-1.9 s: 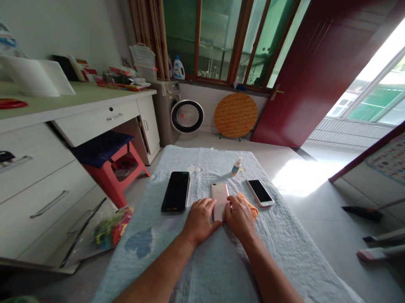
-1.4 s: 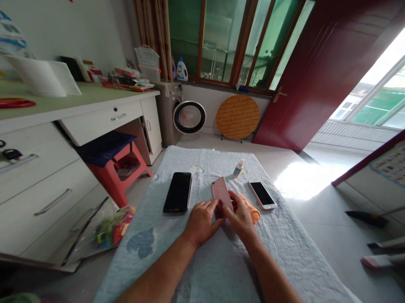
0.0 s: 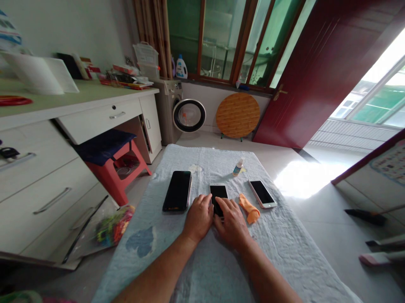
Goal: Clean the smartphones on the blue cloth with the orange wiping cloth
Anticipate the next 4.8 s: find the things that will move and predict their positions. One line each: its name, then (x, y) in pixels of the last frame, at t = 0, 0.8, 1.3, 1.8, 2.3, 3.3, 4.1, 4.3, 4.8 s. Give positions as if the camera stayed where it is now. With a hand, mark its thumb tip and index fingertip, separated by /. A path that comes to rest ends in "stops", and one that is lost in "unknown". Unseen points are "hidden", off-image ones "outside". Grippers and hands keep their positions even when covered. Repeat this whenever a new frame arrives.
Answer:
rose-gold smartphone with white front: (219, 199) (218, 201) (219, 201) (220, 201) (252, 187) (263, 191) stops
right hand: (218, 214)/(214, 198) (215, 212)/(223, 192) (220, 215)/(224, 193) (220, 211)/(226, 191) (249, 196)/(260, 180) (260, 198)/(269, 183) (259, 197)/(273, 186) stops

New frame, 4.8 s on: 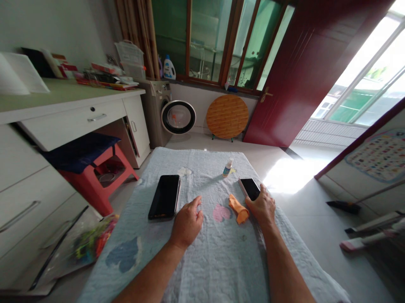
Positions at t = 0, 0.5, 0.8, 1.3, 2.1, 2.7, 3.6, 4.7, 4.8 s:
orange wiping cloth: (239, 210) (239, 210) (234, 207) (219, 202) (219, 202) (218, 200) (220, 197) (211, 201) (211, 205)
black smartphone: (165, 196) (165, 196) (165, 196) (165, 196) (167, 193) (196, 194) (205, 210) (212, 210) (212, 210)
left hand: (199, 211)/(202, 197) (202, 212)/(208, 198) (204, 213)/(213, 199) (198, 206)/(204, 193) (176, 198)/(161, 181) (198, 207)/(192, 186) (217, 235)/(205, 202) (220, 235)/(208, 200) (220, 234)/(209, 200)
right hand: (249, 196)/(262, 185) (250, 192)/(261, 182) (237, 201)/(234, 196) (223, 202)/(222, 202) (219, 206)/(219, 206) (223, 207)/(220, 205) (221, 201)/(220, 197) (216, 208)/(209, 212) (216, 212)/(208, 216)

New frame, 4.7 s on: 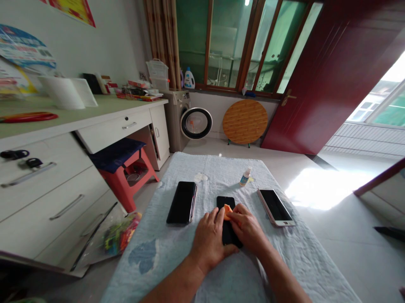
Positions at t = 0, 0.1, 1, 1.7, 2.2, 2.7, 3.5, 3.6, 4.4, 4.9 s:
orange wiping cloth: (228, 211) (228, 216) (233, 224) (230, 221) (227, 220) (236, 213) (235, 212) (235, 213) (231, 214) (240, 227)
left hand: (237, 251)/(225, 209) (237, 250)/(225, 210) (234, 249)/(227, 222) (222, 219)/(225, 221) (218, 221)/(220, 201) (235, 249)/(223, 212) stops
right hand: (233, 220)/(226, 223) (233, 224)/(225, 227) (237, 225)/(230, 221) (231, 221)/(228, 218) (228, 220)/(226, 225) (235, 214)/(232, 211) (236, 212)/(232, 198) (236, 213)/(231, 201) (232, 214)/(227, 214) (238, 229)/(231, 225)

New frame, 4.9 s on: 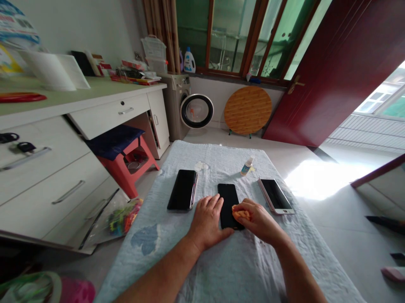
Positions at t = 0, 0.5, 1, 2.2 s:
orange wiping cloth: (240, 215) (240, 207) (232, 217) (228, 200)
right hand: (239, 217)/(232, 213) (240, 209)/(234, 207) (232, 220)/(225, 217) (235, 208)/(222, 198)

